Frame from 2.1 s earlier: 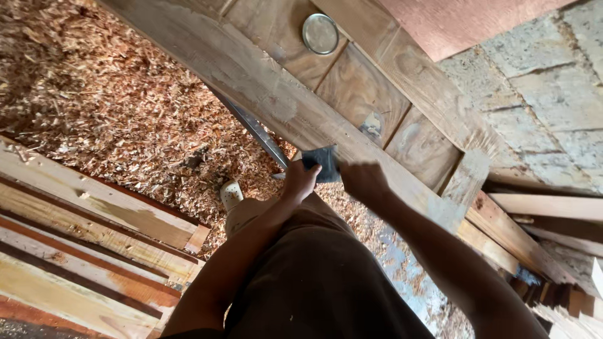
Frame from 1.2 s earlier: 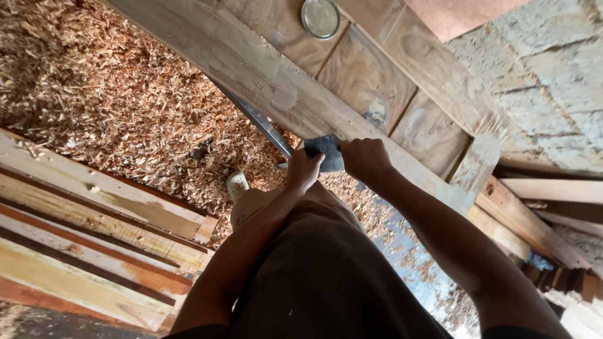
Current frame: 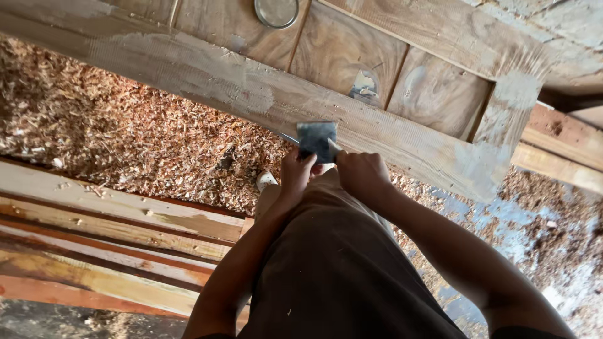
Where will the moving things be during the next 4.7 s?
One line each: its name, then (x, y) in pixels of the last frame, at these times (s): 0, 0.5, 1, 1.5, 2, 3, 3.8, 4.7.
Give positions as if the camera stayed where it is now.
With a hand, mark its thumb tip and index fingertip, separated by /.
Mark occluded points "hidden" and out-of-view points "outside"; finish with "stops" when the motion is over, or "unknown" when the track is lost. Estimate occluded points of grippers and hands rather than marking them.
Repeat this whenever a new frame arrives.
flat dark metal putty scraper: (317, 142) (320, 139) (320, 139) (319, 142) (313, 138) (315, 139) (311, 138) (327, 130)
flat dark metal putty scraper: (334, 146) (327, 144) (326, 146) (329, 144) (328, 147) (328, 152) (340, 127) (324, 142)
left hand: (313, 152)/(314, 153) (324, 148)/(326, 155) (323, 149)/(326, 158) (319, 153)/(321, 159) (318, 148)/(317, 155) (317, 146)/(313, 151) (315, 146)/(312, 148) (326, 148)/(323, 153)
right hand: (345, 165)/(346, 164) (329, 163)/(340, 158) (336, 155)/(341, 155) (337, 154)/(339, 153) (341, 159)/(345, 160) (341, 158)/(345, 160) (353, 134)/(354, 133) (339, 157)/(341, 158)

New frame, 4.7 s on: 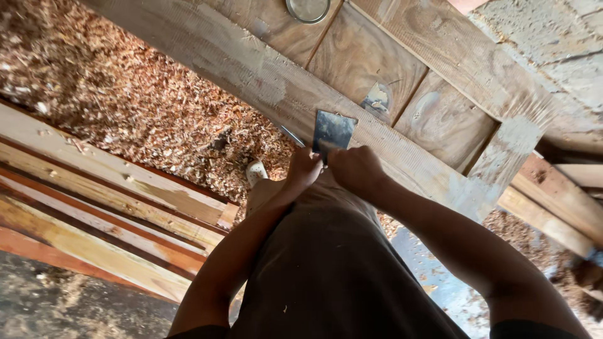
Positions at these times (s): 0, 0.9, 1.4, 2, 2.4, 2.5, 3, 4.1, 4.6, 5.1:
flat dark metal putty scraper: (333, 134) (330, 132) (296, 161) (290, 169) (275, 181) (270, 186) (263, 190) (168, 158) (181, 171) hidden
flat dark metal putty scraper: (328, 146) (339, 114) (368, 134) (325, 159) (302, 125) (288, 143) (277, 153) (263, 183) (232, 161) (212, 148)
left hand: (328, 152)/(323, 156) (332, 146)/(332, 154) (284, 161)/(288, 146) (280, 154)/(289, 143) (258, 174)/(270, 158) (254, 177)/(268, 160) (246, 180)/(259, 165) (158, 164)/(160, 153) (190, 173)/(184, 163) (226, 167)/(213, 157)
right hand: (339, 164)/(341, 166) (346, 131)/(349, 130) (371, 137)/(369, 128) (328, 141)/(332, 140) (307, 109)/(302, 105) (291, 123)/(289, 121) (282, 131)/(281, 130) (258, 177)/(261, 171) (230, 154)/(227, 144) (217, 155)/(205, 138)

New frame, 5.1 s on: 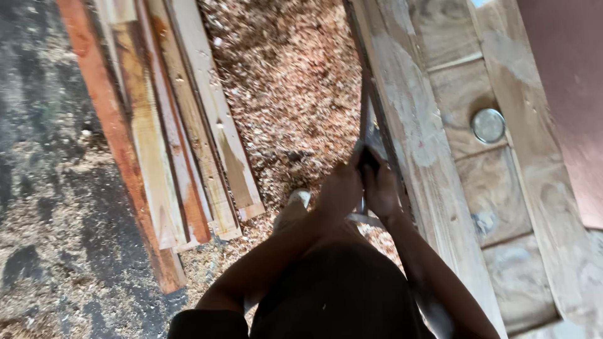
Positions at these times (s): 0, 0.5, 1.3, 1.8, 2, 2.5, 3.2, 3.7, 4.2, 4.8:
flat dark metal putty scraper: hidden hidden hidden (267, 65) (269, 34) outside outside outside outside outside
flat dark metal putty scraper: (367, 157) (368, 154) (325, 114) (411, 13) outside outside outside outside (380, 15) (403, 33)
left hand: (360, 176)/(355, 163) (356, 171)/(354, 143) (303, 129)/(305, 112) (263, 64)/(261, 51) (266, 35)/(266, 24) outside outside outside outside outside
right hand: (367, 164)/(369, 148) (374, 159)/(367, 147) (331, 116)/(324, 113) (411, 16)/(408, 10) (404, 13)/(400, 0) (397, 4)/outside outside outside (381, 16)/(384, 5) (396, 37)/(394, 31)

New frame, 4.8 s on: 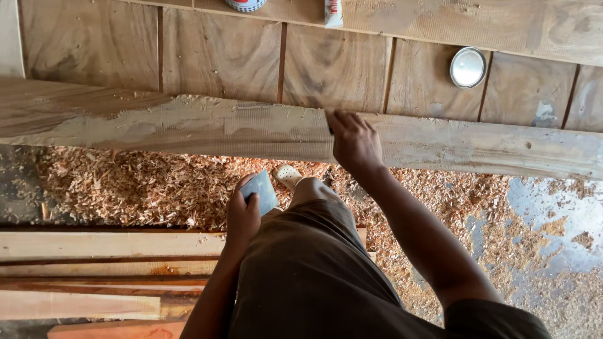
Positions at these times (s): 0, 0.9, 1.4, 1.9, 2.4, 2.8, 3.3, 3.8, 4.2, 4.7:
flat dark metal putty scraper: (258, 194) (213, 190) (245, 170) (275, 145) (297, 157) (268, 189) (257, 205) stops
flat dark metal putty scraper: (332, 121) (232, 154) (349, 95) (345, 137) (350, 131) (399, 52) (394, 38) (400, 42) (391, 36) (391, 41)
left hand: (253, 194)/(252, 176) (203, 198)/(204, 187) (232, 174)/(230, 167) (264, 145)/(268, 134) (287, 156)/(289, 155) (262, 190)/(265, 186) (247, 207)/(252, 204) stops
right hand: (336, 134)/(323, 127) (243, 162)/(220, 152) (356, 93)/(346, 90) (367, 142)/(349, 133) (373, 137)/(352, 132) (404, 51)/(398, 54) (398, 41)/(397, 43) (406, 37)/(404, 41) (400, 36)/(399, 38) (397, 39)/(395, 40)

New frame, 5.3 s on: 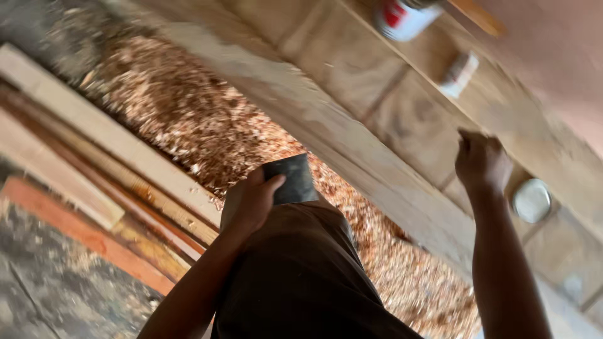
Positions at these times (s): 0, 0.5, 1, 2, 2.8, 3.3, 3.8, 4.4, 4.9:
flat dark metal putty scraper: (289, 180) (166, 149) outside outside outside outside outside outside outside
flat dark metal putty scraper: (464, 139) (229, 135) (75, 78) outside outside outside outside outside outside
left hand: (277, 177)/(277, 171) (160, 154)/(155, 145) outside outside outside outside outside outside outside
right hand: (464, 137)/(460, 130) (232, 136)/(224, 126) (59, 59)/(68, 60) outside outside outside outside outside outside

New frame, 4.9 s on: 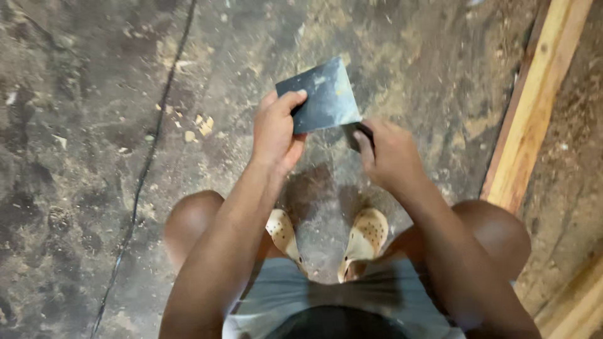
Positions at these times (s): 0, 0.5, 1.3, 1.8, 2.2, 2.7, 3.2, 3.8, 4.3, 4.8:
flat dark metal putty scraper: (318, 96) (324, 186) hidden hidden hidden hidden outside outside outside outside
flat dark metal putty scraper: (358, 135) (396, 206) hidden hidden hidden hidden outside outside outside outside
left hand: (301, 94)/(301, 85) (304, 176)/(302, 161) unknown
right hand: (369, 126)/(370, 118) (425, 215)/(420, 208) unknown

